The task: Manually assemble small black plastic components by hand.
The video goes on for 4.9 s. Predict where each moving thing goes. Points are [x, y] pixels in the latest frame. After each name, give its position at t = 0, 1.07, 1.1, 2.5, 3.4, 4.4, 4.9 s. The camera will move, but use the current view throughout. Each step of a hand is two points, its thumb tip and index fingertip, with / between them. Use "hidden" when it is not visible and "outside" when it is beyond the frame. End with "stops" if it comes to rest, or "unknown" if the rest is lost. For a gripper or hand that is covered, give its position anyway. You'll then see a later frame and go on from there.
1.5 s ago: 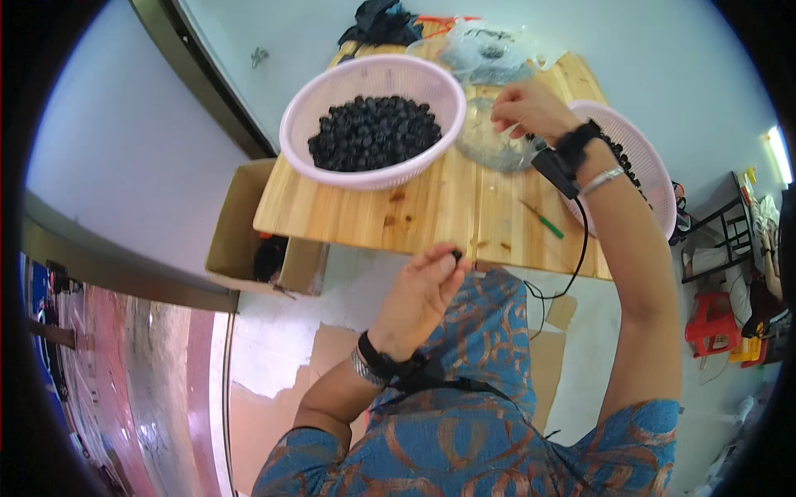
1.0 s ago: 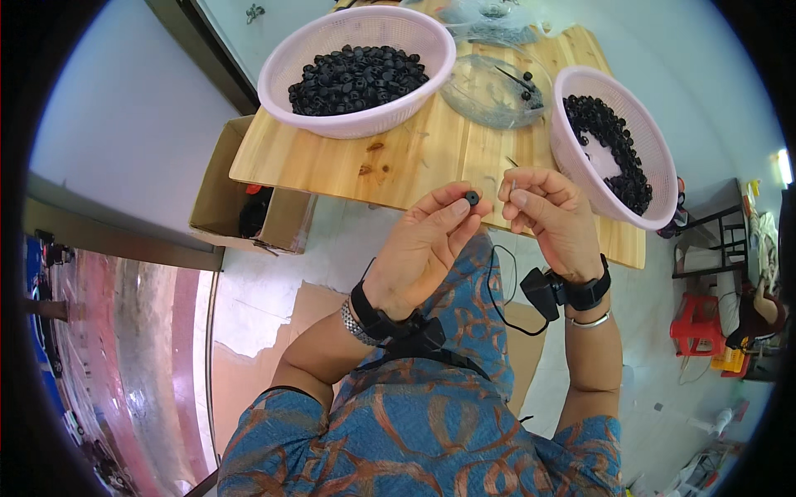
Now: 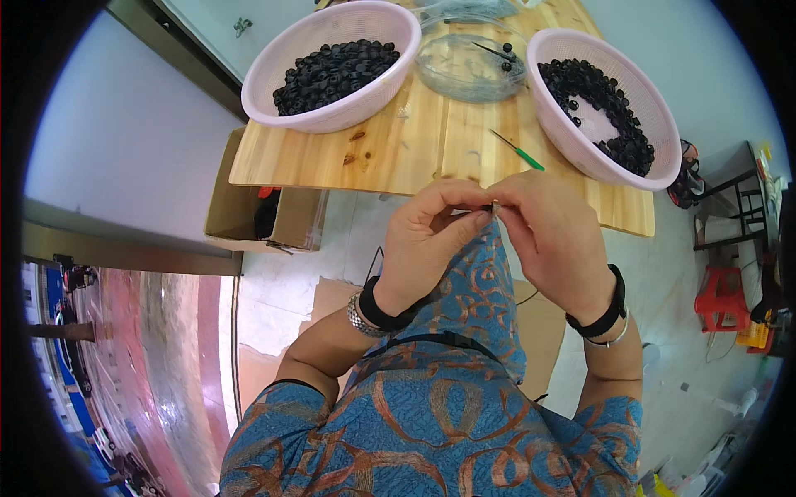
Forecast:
small black plastic cap: [488, 207] [489, 239] [489, 238] [472, 198] [487, 245] [484, 259] [476, 235]
tiny metal spring: hidden [493, 237] [493, 235] [471, 190] [491, 236] [478, 257] [469, 234]
hollow black plastic housing: hidden hidden hidden [494, 197] [488, 260] [463, 236] [448, 220]
left hand: [479, 217]/[484, 195] [477, 241]/[487, 227] [477, 240]/[487, 226] [460, 206]/[472, 190] [464, 245]/[473, 234] [441, 241]/[452, 224] [424, 226]/[444, 203]
right hand: [509, 213]/[504, 195] [616, 144]/[618, 146] [617, 144]/[620, 146] [505, 214]/[502, 193] [501, 249]/[492, 230] [487, 272]/[489, 247] [480, 254]/[484, 226]

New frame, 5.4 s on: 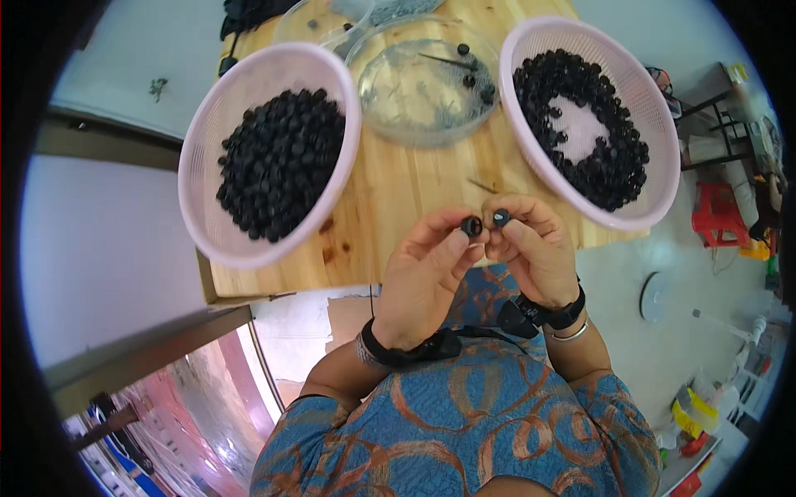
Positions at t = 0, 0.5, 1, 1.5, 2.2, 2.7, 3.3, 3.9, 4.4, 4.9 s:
small black plastic cap: [501, 217] [521, 144] hidden hidden hidden hidden hidden hidden hidden hidden
tiny metal spring: [499, 216] [521, 146] hidden hidden hidden hidden hidden hidden hidden hidden
hollow black plastic housing: [471, 226] [411, 122] hidden hidden hidden hidden hidden hidden hidden hidden
left hand: [452, 239]/[462, 212] [378, 140]/[399, 100] unknown
right hand: [510, 229]/[496, 207] [541, 155]/[506, 122] unknown

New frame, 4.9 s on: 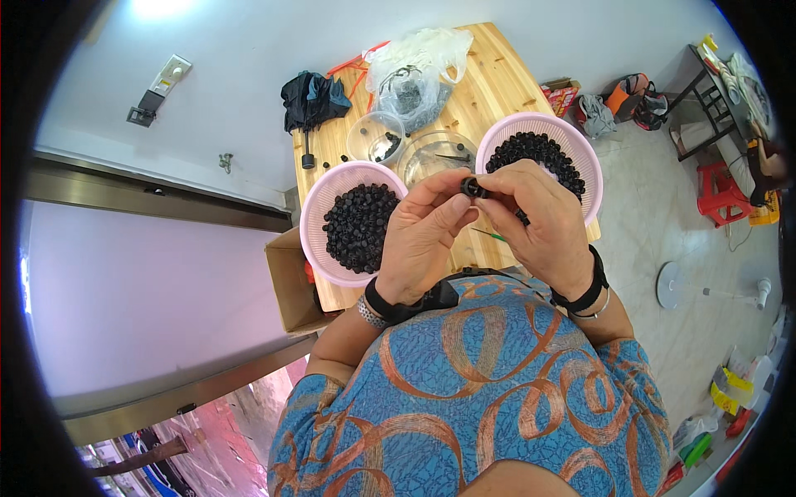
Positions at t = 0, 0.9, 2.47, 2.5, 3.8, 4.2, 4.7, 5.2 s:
small black plastic cap: [483, 190] [522, 206] [538, 216] [539, 217] [543, 211] [539, 209] [533, 206] [526, 217]
hollow black plastic housing: [470, 188] [514, 202] [532, 213] [533, 214] [537, 208] [534, 208] [530, 205] [525, 218]
left hand: [457, 200]/[462, 170] [501, 214]/[509, 187] [515, 215]/[530, 199] [516, 215]/[532, 200] unknown
right hand: [490, 203]/[493, 183] [524, 219]/[533, 202] [536, 232]/[549, 217] [537, 232]/[550, 217] [544, 225]/[556, 209] [538, 224]/[548, 207] [524, 227]/[536, 206] [522, 236]/[537, 204]

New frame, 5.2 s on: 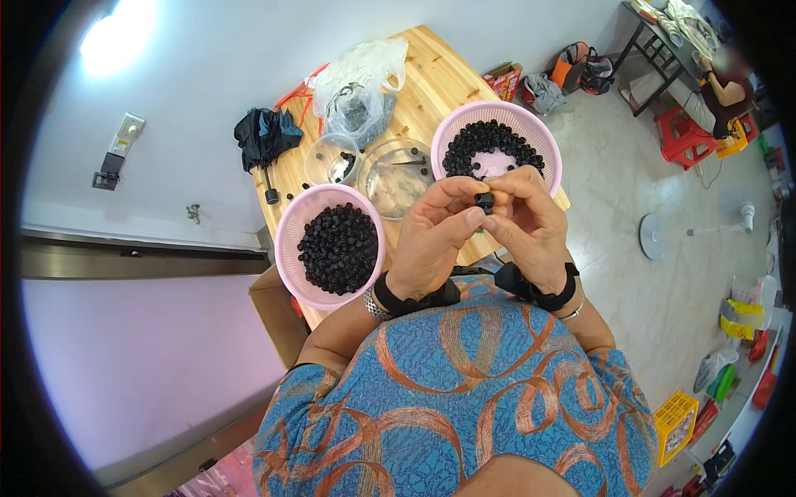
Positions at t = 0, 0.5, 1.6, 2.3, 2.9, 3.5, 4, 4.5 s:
small black plastic cap: [485, 200] [478, 205] [473, 190] [438, 183] [379, 189] [382, 209] [394, 214] [397, 206]
hollow black plastic housing: [484, 201] [476, 205] [473, 190] [437, 183] [378, 189] [381, 210] [393, 215] [396, 207]
green-handled pick tool: [479, 230] [479, 230] [479, 230] [479, 230] [452, 228] [459, 214] [437, 226] [448, 220]
left hand: [476, 213]/[482, 187] [467, 214]/[474, 191] [457, 192]/[473, 179] [424, 187]/[439, 177] [358, 194]/[381, 180] [358, 213]/[385, 198] [374, 212]/[407, 197] [378, 199]/[411, 192]
right hand: [486, 219]/[493, 184] [483, 224]/[485, 197] [475, 207]/[483, 180] [465, 204]/[467, 190] [470, 232]/[464, 221] [475, 216]/[461, 207] [469, 222]/[444, 212] [472, 213]/[448, 204]

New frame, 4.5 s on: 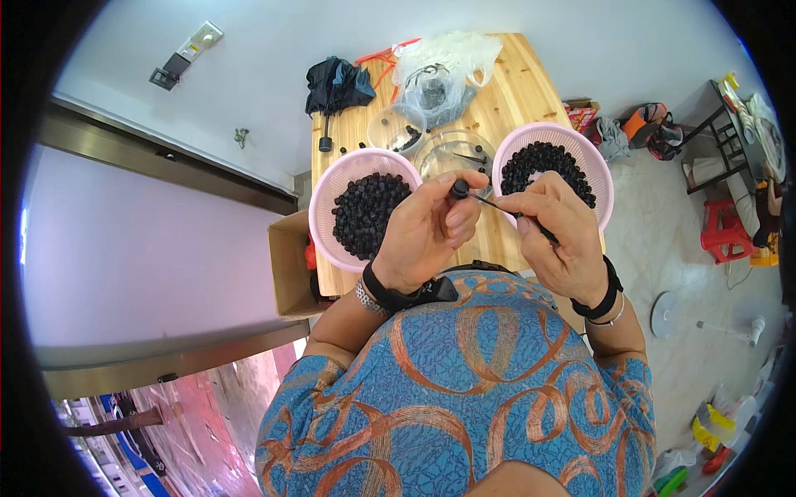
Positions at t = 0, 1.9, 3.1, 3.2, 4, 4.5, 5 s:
small black plastic cap: [460, 189] [455, 149] [474, 146] [476, 148] [460, 151] [461, 150] [461, 140]
hollow black plastic housing: [459, 189] [454, 149] [471, 146] [474, 148] [459, 151] [460, 150] [460, 140]
green-handled pick tool: [517, 215] [489, 177] [485, 154] [487, 157] [474, 163] [474, 161] [473, 151]
left hand: [445, 176]/[478, 181] [438, 152]/[459, 133] [453, 146]/[470, 131] [455, 149]/[470, 136] [463, 168]/[458, 135] [465, 170]/[461, 141] [463, 155]/[456, 133]
right hand: [529, 220]/[512, 203] [480, 182]/[476, 160] [495, 176]/[495, 151] [497, 180]/[493, 155] [495, 190]/[488, 165] [498, 187]/[490, 165] [484, 176]/[478, 153]

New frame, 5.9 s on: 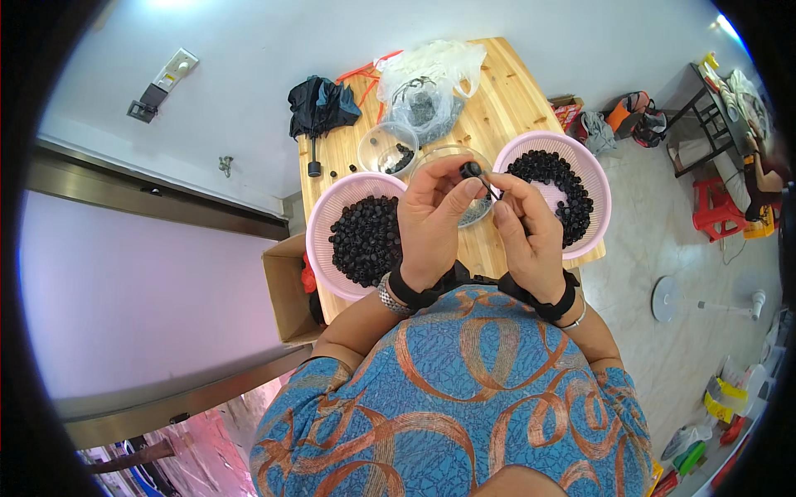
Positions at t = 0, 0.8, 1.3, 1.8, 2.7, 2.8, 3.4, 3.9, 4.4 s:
small black plastic cap: [470, 170] [470, 172] [476, 179] [472, 176] [456, 201] [459, 204] [490, 230] [482, 232] [475, 232]
hollow black plastic housing: [469, 170] [470, 172] [474, 179] [472, 176] [453, 201] [457, 204] [488, 230] [480, 232] [474, 232]
green-handled pick tool: [499, 199] [486, 186] [488, 192] [490, 196] [470, 238] [473, 248] hidden hidden hidden
left hand: [475, 186]/[466, 159] [451, 174]/[476, 171] [455, 179]/[481, 180] [450, 180]/[474, 177] [454, 217]/[451, 188] [456, 220]/[455, 191] [481, 240]/[482, 218] [475, 245]/[476, 223] [471, 236]/[470, 219]
right hand: [498, 215]/[495, 185] [507, 205]/[495, 177] [506, 214]/[493, 184] [508, 207]/[487, 187] [486, 251]/[473, 233] [486, 258]/[473, 242] [495, 240]/[492, 209] [492, 238]/[484, 221] [486, 237]/[478, 224]

